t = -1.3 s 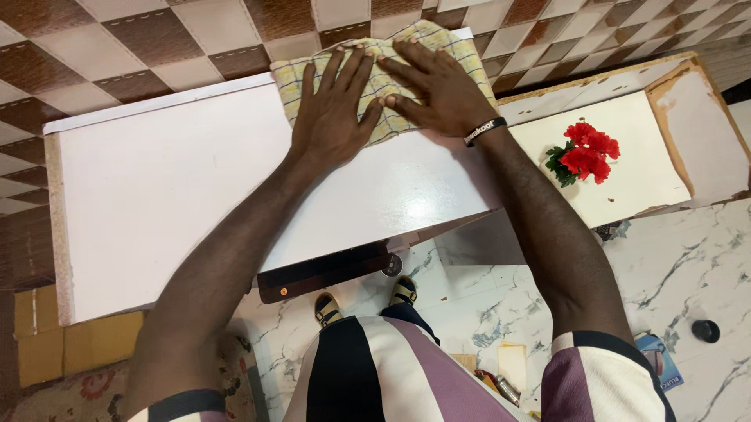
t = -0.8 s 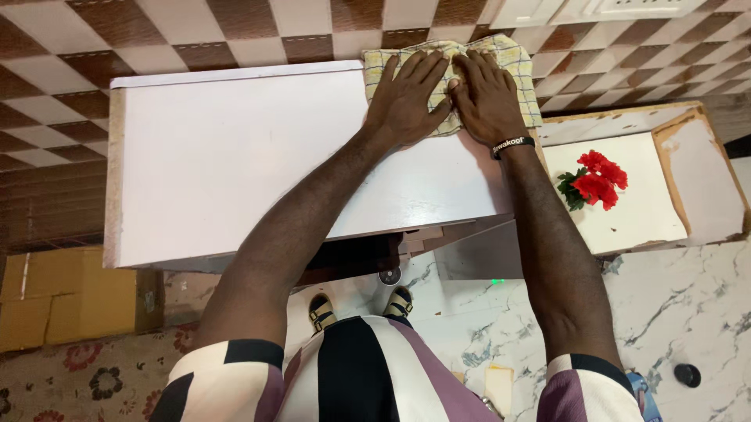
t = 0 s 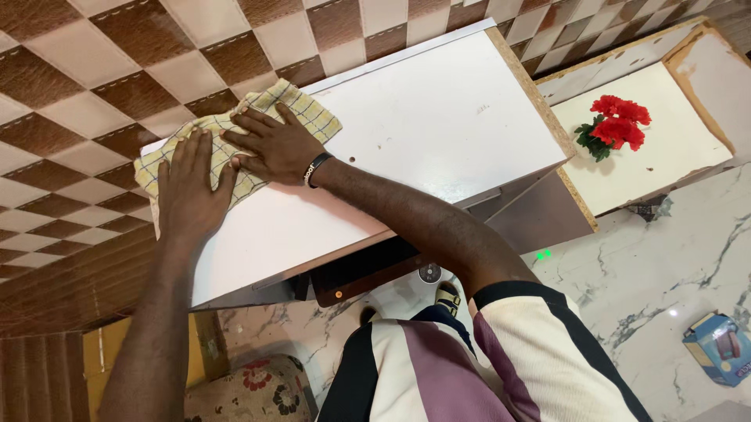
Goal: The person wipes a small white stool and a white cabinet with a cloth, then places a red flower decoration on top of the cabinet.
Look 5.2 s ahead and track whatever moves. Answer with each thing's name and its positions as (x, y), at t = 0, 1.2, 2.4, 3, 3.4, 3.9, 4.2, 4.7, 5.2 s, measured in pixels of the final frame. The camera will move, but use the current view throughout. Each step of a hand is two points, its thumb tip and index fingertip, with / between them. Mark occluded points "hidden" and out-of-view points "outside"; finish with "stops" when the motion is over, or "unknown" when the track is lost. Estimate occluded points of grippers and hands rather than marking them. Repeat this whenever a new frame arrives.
yellow checked cloth: (232, 147) (449, 95) (201, 207) (243, 255) (282, 252) (321, 298) (392, 341) (439, 285) (435, 225)
left hand: (233, 162)/(204, 130) (447, 96)/(437, 69) (190, 212)/(157, 188) (267, 277)/(235, 241) (293, 289)/(273, 246) (343, 343)/(348, 309) (355, 341)/(362, 310) (322, 321)/(340, 291) (294, 254)/(284, 223)
right hand: (232, 167)/(226, 129) (463, 88)/(454, 69) (194, 211)/(169, 180) (267, 277)/(240, 246) (324, 294)/(305, 270) (374, 293)/(364, 279) (400, 309)/(386, 297) (453, 273)/(441, 262) (411, 226)/(433, 201)

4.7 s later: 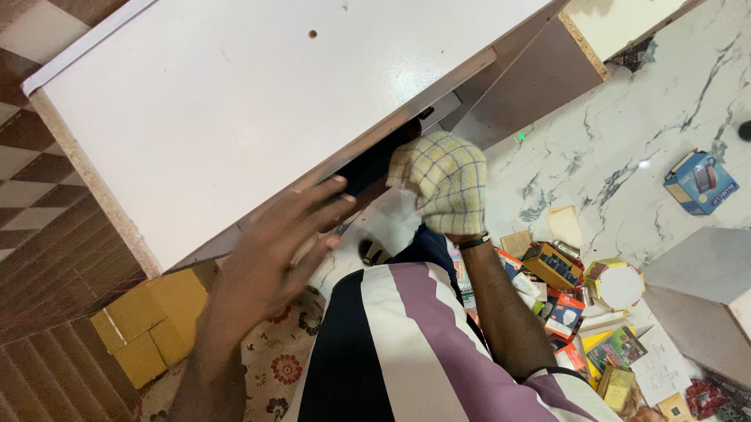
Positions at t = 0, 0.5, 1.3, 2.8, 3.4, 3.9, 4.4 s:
yellow checked cloth: (441, 182) (424, 116) (385, 143) (480, 69) (420, 109) (373, 141) (478, 155)
left hand: (331, 246)/(342, 209) (274, 179)/(250, 145) (300, 198)/(253, 161) (273, 193)/(250, 168) (283, 190)/(258, 162) (279, 194)/(255, 165) (319, 173)/(300, 151)
right hand: (454, 164)/(437, 156) (397, 124)/(416, 87) (389, 133)/(395, 114) (460, 92)/(471, 65) (278, 249)/(282, 237) (359, 170)/(356, 141) (510, 147)/(486, 141)

